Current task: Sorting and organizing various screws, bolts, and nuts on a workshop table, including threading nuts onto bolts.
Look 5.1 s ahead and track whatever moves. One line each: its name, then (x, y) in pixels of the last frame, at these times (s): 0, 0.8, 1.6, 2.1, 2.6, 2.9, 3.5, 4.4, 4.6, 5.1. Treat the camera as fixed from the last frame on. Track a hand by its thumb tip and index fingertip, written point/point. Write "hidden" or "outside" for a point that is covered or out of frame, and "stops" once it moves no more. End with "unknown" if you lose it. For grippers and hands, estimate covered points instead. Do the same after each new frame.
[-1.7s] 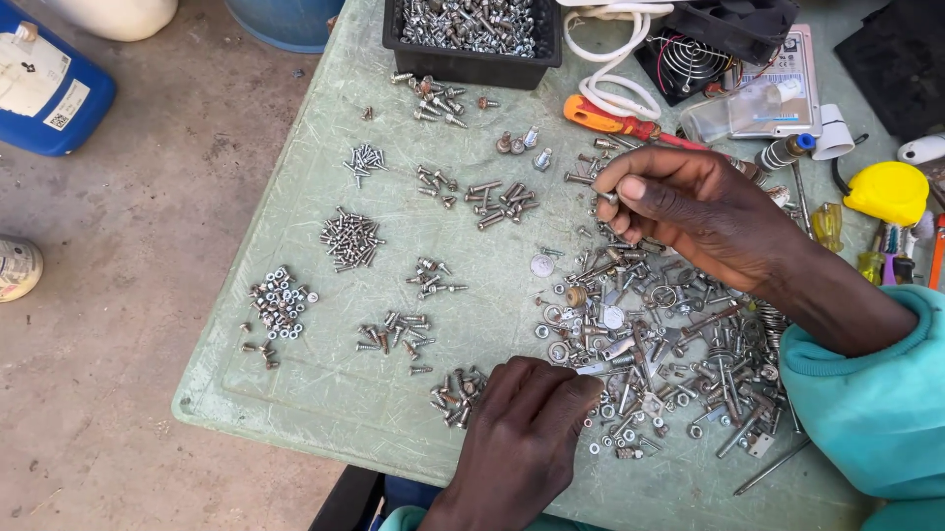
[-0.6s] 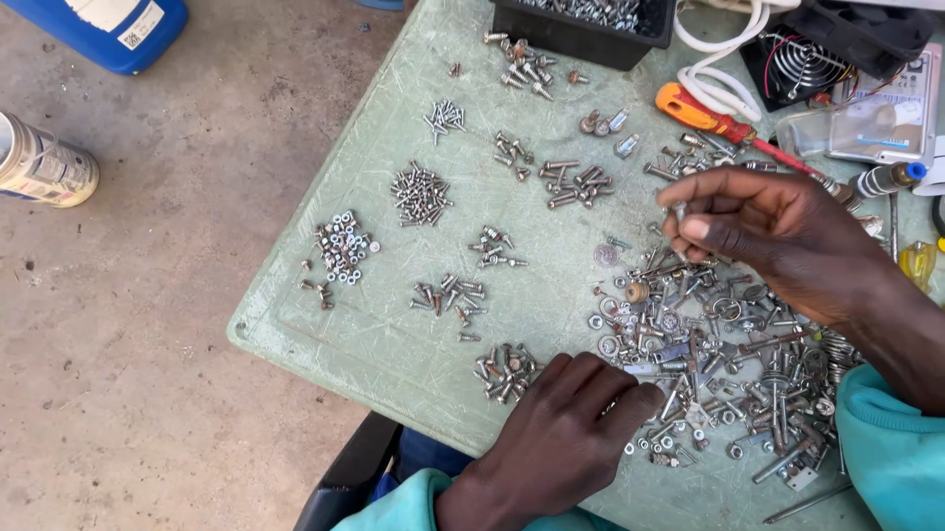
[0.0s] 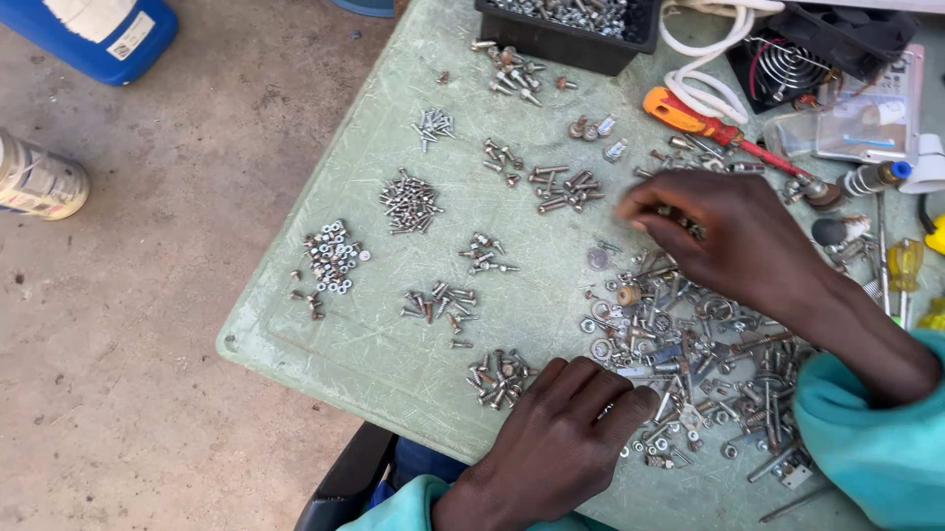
small silver screw: (646, 217) (620, 220) hidden hidden hidden hidden hidden hidden hidden hidden
short steel bolt: hidden hidden hidden hidden hidden hidden (727, 337) (745, 369) (729, 356) (749, 374)
left hand: (606, 421)/(650, 399) (605, 416)/(653, 401) (651, 403)/(660, 391) (679, 362)/(686, 341) (701, 320)/(708, 299) (710, 345)/(720, 315) (721, 349)/(717, 329) (699, 368)/(745, 372) (675, 353)/(731, 346) (717, 370)/(763, 369)
right hand: (631, 230)/(621, 218) (626, 228)/(622, 211) (752, 301)/(723, 275) (770, 316)/(727, 300) (730, 326)/(719, 316) (748, 307)/(743, 300) (738, 364)/(739, 322) (784, 352)/(751, 396) (741, 365)/(724, 347) (748, 350)/(725, 381)

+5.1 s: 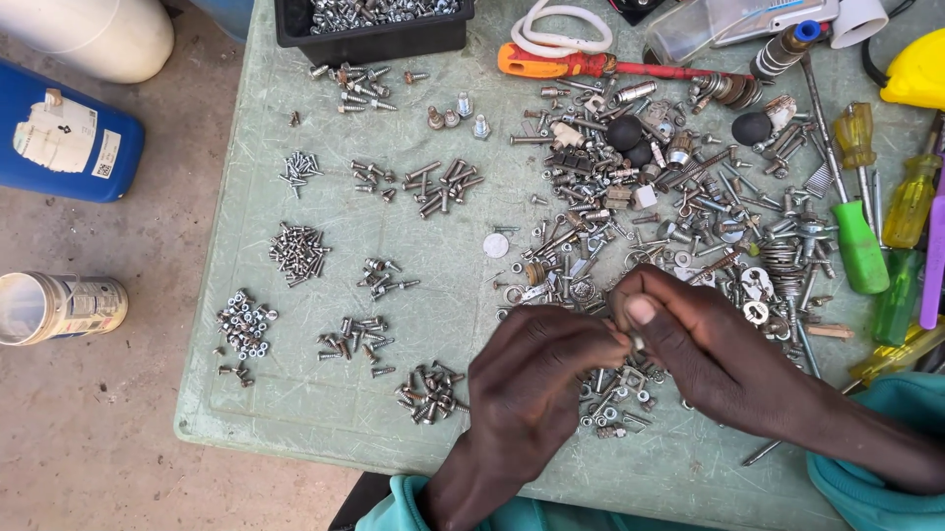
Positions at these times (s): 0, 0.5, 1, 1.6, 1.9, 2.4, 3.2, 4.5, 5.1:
short steel bolt: (629, 338) (600, 329) (611, 344) (578, 321) (600, 335) (586, 329) (542, 310) hidden hidden
left hand: (581, 348)/(619, 337) (586, 333)/(596, 336) (581, 336)/(600, 340) (556, 331)/(567, 332) (559, 339)/(585, 332) (553, 331)/(568, 333) (535, 320)/(533, 313) outside/(392, 40) (557, 196)/(579, 170)
right hand: (631, 310)/(630, 343) (624, 339)/(616, 314) (622, 361)/(626, 331) (633, 318)/(603, 305) (617, 322)/(626, 355) (660, 322)/(599, 324) (621, 260)/(598, 236) (682, 184)/(693, 208) (664, 204)/(670, 216)

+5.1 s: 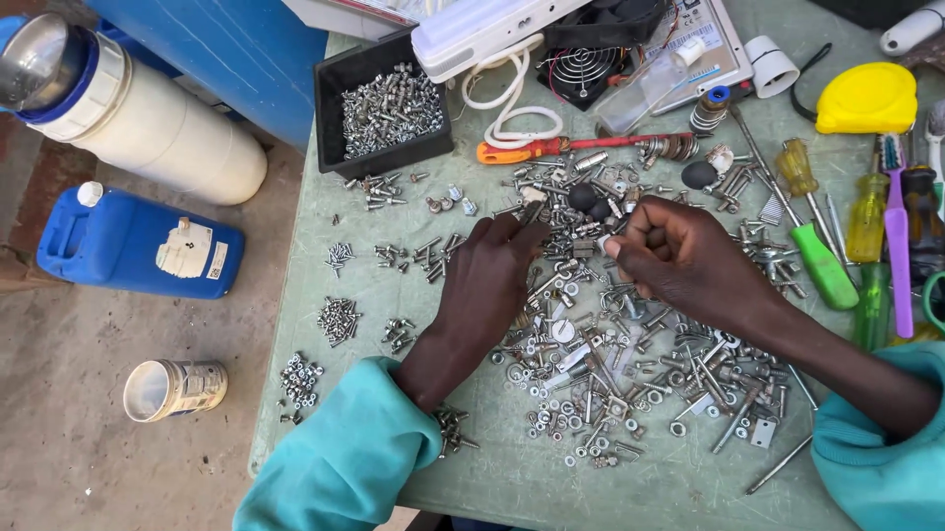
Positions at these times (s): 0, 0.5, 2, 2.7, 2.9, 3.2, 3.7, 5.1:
left hand: (532, 254)/(547, 231) (533, 268)/(545, 258) (556, 279)/(560, 261) (574, 287)/(575, 277) (568, 285)/(573, 277) (563, 285)/(570, 282) (546, 301)/(576, 287) (594, 321)/(601, 319)
right hand: (615, 250)/(625, 259) (607, 252)/(614, 260) (596, 283)/(588, 262) (609, 279)/(609, 286) (602, 274)/(602, 274) (594, 278)/(588, 267) (593, 289)/(584, 298) (605, 295)/(577, 286)

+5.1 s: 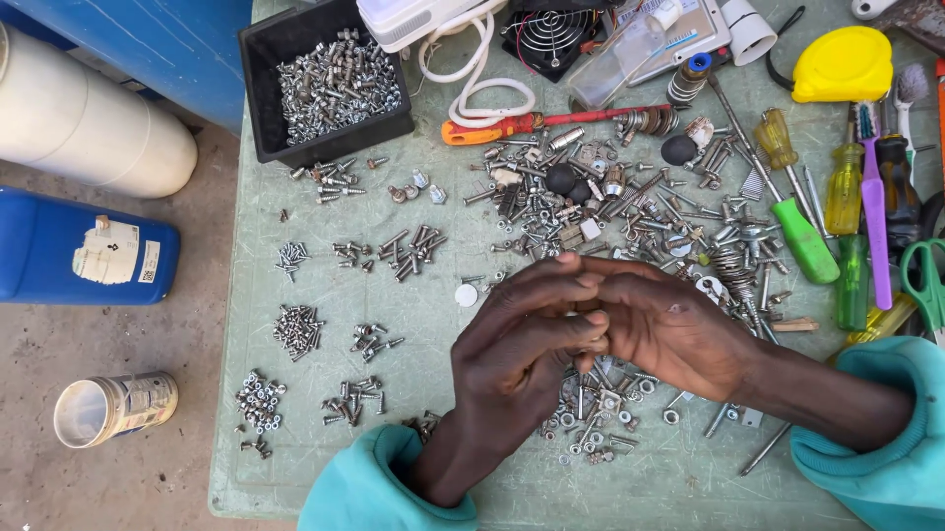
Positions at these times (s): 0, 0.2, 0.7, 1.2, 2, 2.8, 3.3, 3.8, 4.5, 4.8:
short steel bolt: hidden (522, 287) (544, 288) (568, 304) (559, 305) (552, 307) (543, 301) (535, 304) hidden hidden
steel hex nut: hidden (610, 262) (607, 234) (583, 296) (565, 301) (567, 308) (553, 300) (547, 302) hidden hidden
left hand: (586, 329)/(595, 327) (522, 297)/(526, 284) (543, 299)/(538, 283) (562, 320)/(557, 304) (552, 313)/(548, 308) (550, 310)/(549, 295) (536, 304)/(531, 305) (534, 313)/(524, 313) (292, 97)/(266, 90) (497, 262)/(499, 240)
right hand: (590, 292)/(558, 283) (603, 271)/(575, 276) (608, 248)/(601, 237) (592, 322)/(585, 284) (608, 289)/(571, 298) (582, 328)/(565, 297) (606, 307)/(581, 315) (625, 289)/(575, 328) (625, 238)/(687, 275) (633, 246)/(686, 262)

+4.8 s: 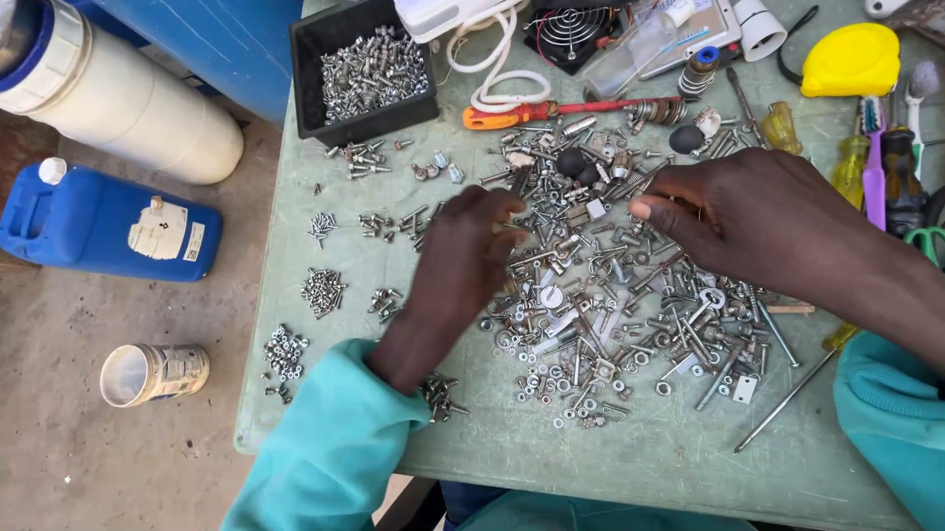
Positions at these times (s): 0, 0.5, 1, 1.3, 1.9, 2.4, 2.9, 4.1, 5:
thick steel bolt: hidden (519, 203) (526, 189) (516, 192) (500, 182) (494, 182) (509, 188) (556, 231) (556, 234)
black rubber dome: (570, 162) (570, 162) (570, 162) (570, 162) (567, 162) (591, 180) stops
black rubber dome: (588, 174) (588, 174) (597, 209) (603, 229) stops
left hand: (515, 232)/(518, 211) (509, 212)/(515, 196) (526, 203)/(522, 187) (514, 204)/(513, 185) (496, 190)/(495, 180) (492, 192)/(490, 180) (503, 197)/(504, 184) (552, 243)/(548, 238) (542, 238)/(544, 239)
right hand: (641, 214)/(692, 233) (654, 219)/(617, 196) (655, 209)/(591, 174) (702, 234)/(603, 243) (635, 201)/(542, 169) (652, 154)/(615, 156) (563, 207)/(551, 190) (575, 243)/(559, 212) (593, 211)/(575, 217)

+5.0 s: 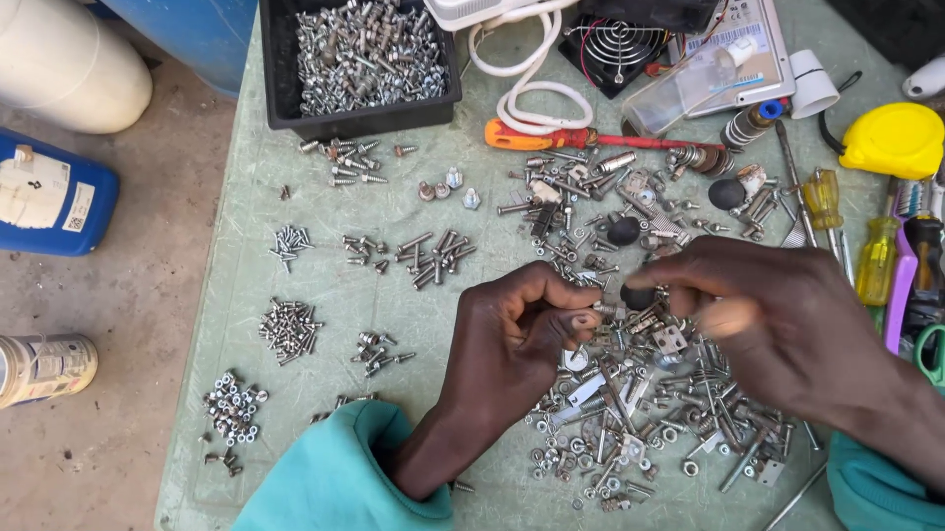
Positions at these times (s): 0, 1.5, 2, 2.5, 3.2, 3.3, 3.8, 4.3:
thick steel bolt: (602, 310) (618, 322) (602, 308) (605, 313) (610, 372) (611, 381) (615, 431) (602, 469)
left hand: (583, 311)/(588, 315) (584, 319)/(592, 335) (575, 309)/(583, 322) (576, 317)/(580, 324) (557, 345)/(620, 325) (541, 339)/(606, 342) (603, 492)/(591, 469) (588, 507)/(584, 501)
right hand: (689, 319)/(633, 297) (634, 293)/(644, 350) (684, 307)/(622, 335) (642, 326)/(617, 309) (654, 271)/(653, 331) (654, 251)/(651, 301) (639, 436)/(626, 396) (621, 444)/(614, 432)

